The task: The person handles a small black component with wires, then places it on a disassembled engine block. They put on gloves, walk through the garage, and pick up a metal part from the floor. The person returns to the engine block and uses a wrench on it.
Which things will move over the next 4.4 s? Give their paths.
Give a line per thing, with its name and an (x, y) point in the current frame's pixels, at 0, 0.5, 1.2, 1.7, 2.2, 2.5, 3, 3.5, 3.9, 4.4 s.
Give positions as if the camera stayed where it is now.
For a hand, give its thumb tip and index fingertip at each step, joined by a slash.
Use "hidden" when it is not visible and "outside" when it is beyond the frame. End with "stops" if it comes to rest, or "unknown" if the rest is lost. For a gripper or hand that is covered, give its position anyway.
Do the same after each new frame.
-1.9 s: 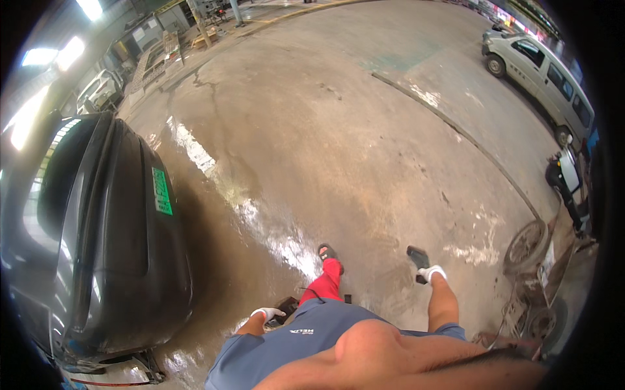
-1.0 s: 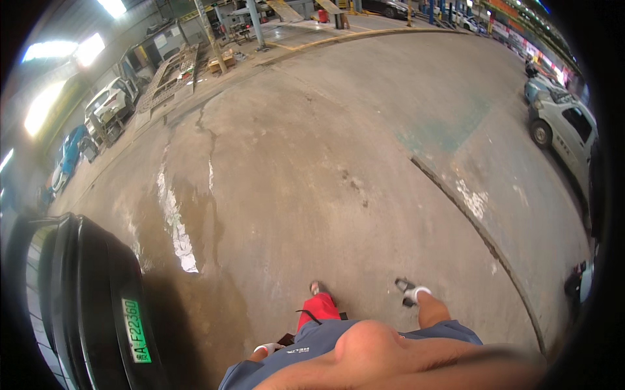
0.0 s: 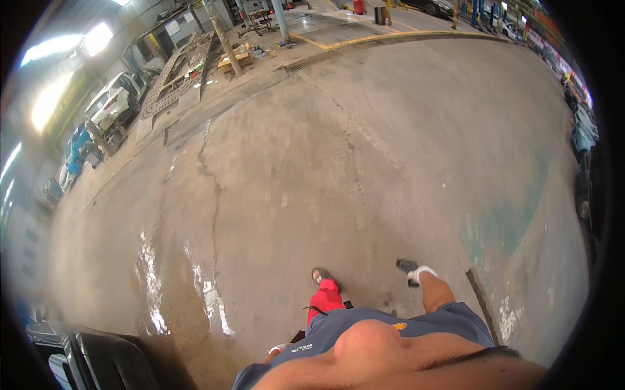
small black engine mount bracket: (408, 269) (366, 151) (320, 65) (306, 56) (293, 43) (288, 38) (279, 42) (283, 34) (281, 38) (280, 44)
long dark engine mount bracket: (296, 338) (278, 233) (259, 143) (253, 106) (251, 82) (250, 72) (254, 60) (252, 53) (253, 39) (258, 42)
left hand: (294, 341)/(293, 345) (280, 234)/(281, 241) (269, 144)/(268, 151) (255, 105)/(255, 110) (257, 84)/(257, 87) (250, 71)/(250, 74) (253, 59)/(254, 61) (252, 51)/(252, 55) (250, 38)/(252, 39) (253, 40)/(256, 41)
right hand: (409, 278)/(418, 278) (373, 213)/(380, 222) (326, 68)/(324, 72) (311, 58)/(309, 60) (298, 45)/(295, 47) (294, 40)/(291, 41) (282, 41)/(284, 44) (285, 35)/(287, 37) (282, 39)/(285, 40) (282, 45)/(285, 45)

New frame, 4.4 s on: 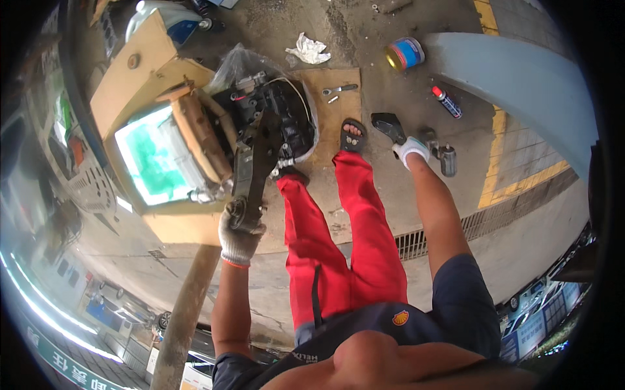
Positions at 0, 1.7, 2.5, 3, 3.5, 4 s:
long dark engine mount bracket: (254, 166) (229, 141) (229, 136) (252, 126) (249, 126) (236, 119)
left hand: (226, 207)/(244, 200) (189, 142)/(206, 148) (185, 143)/(185, 142) (237, 146)/(236, 121) (236, 141)/(237, 118) (260, 192)/(248, 172)
right hand: (395, 148)/(409, 144) (268, 139)/(269, 122) (264, 140)/(270, 120) (268, 135)/(273, 121) (325, 160)/(334, 145) (436, 213)/(442, 204)

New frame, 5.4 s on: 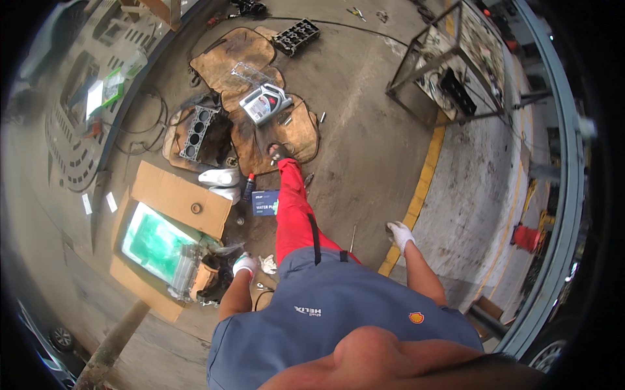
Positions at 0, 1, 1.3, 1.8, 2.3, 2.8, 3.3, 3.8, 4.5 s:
grey motor oil jug: (265, 103) (262, 105) (254, 102) (252, 96) stops
handful of bolts: hidden (281, 117) (281, 117) (290, 117) (300, 117) (295, 102) (358, 184) (393, 239) hidden
left hand: (255, 258)/(249, 254) (263, 129)/(257, 129) (264, 117)/(256, 122) (288, 117)/(288, 118) (304, 115)/(308, 116) (289, 105)/(295, 98) (354, 189)/(346, 190) (389, 239)/(385, 240) (352, 244)/(356, 237)
right hand: (389, 224)/(388, 223) (281, 92)/(284, 95) (277, 92)/(277, 92) (287, 108)/(284, 108) (318, 102)/(317, 99) (299, 100)/(284, 99) (315, 100)/(309, 104) (354, 203)/(350, 199) (362, 229)/(359, 226)

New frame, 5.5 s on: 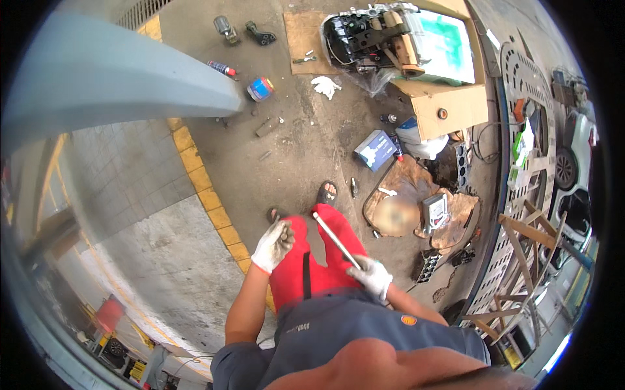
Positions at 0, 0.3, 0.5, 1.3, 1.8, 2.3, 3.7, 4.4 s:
handful of bolts: (285, 237) (289, 210) (297, 191) hidden hidden hidden hidden outside
long steel extension bar: (338, 242) (357, 218) (370, 203) (349, 233) (335, 234) (383, 251) hidden outside
chrome deep socket: (392, 217) (392, 217) (392, 217) (392, 217) (387, 218) (400, 226) hidden outside
left hand: (279, 223)/(286, 225) (282, 192)/(289, 198) (294, 177)/(302, 175) (349, 233)/(346, 236) (343, 239)/(342, 243) (371, 259)/(356, 263) unknown
right hand: (347, 271)/(348, 257) (361, 253)/(360, 240) (361, 241)/(357, 236) (376, 245)/(376, 244) (383, 216)/(386, 217) (399, 228)/(396, 218) unknown

